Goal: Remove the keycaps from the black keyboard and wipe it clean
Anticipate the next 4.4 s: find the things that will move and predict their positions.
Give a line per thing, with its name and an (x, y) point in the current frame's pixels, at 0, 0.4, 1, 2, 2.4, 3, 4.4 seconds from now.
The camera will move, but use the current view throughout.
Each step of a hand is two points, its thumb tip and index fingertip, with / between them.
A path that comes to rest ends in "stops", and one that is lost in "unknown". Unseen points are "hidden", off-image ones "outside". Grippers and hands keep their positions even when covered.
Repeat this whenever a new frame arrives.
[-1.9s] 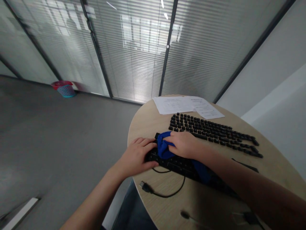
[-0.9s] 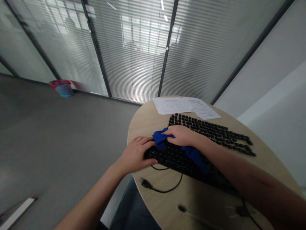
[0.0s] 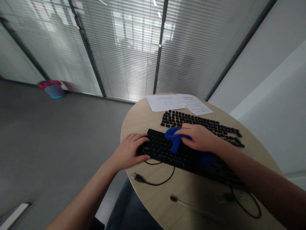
blue cleaning cloth: (176, 138) (146, 141) (154, 148) (148, 152) (148, 151) (150, 149) (146, 144)
left hand: (150, 157)/(150, 140) (150, 158)/(147, 137) (151, 161)/(149, 141) (139, 165)/(142, 157) (139, 165)/(142, 157) (142, 165)/(143, 156) (142, 164)/(143, 158)
right hand: (181, 138)/(173, 136) (157, 142)/(149, 143) (157, 151)/(151, 151) (148, 152)/(143, 153) (149, 150)/(146, 148) (153, 145)/(145, 147) (150, 144)/(146, 148)

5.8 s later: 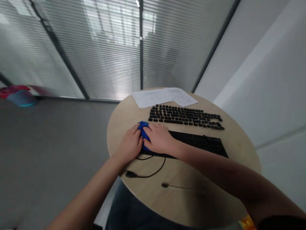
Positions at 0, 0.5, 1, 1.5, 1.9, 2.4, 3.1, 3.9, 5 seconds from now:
blue cleaning cloth: (144, 134) (168, 135) (205, 146) (217, 148) (217, 147) (160, 135) (191, 146) (131, 141) (186, 144)
left hand: (141, 137)/(144, 130) (141, 134)/(141, 125) (142, 134)/(140, 126) (143, 134)/(141, 125) (146, 149)/(146, 128) (146, 155)/(147, 127) (145, 154)/(148, 127) (137, 154)/(142, 128) (139, 156)/(143, 128)
right hand: (144, 139)/(144, 131) (171, 132)/(172, 133) (215, 139)/(214, 139) (220, 140)/(217, 131) (217, 146)/(212, 141) (166, 134)/(160, 132) (197, 147)/(191, 143) (134, 148)/(135, 145) (183, 142)/(181, 141)

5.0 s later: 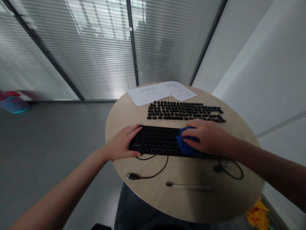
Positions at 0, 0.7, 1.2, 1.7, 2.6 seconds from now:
blue cleaning cloth: (188, 141) (181, 137) (200, 135) (137, 132) (140, 153)
right hand: (185, 139)/(183, 138) (190, 138)/(182, 132) (201, 132)/(195, 130) (138, 139)/(142, 127) (149, 151)/(146, 155)

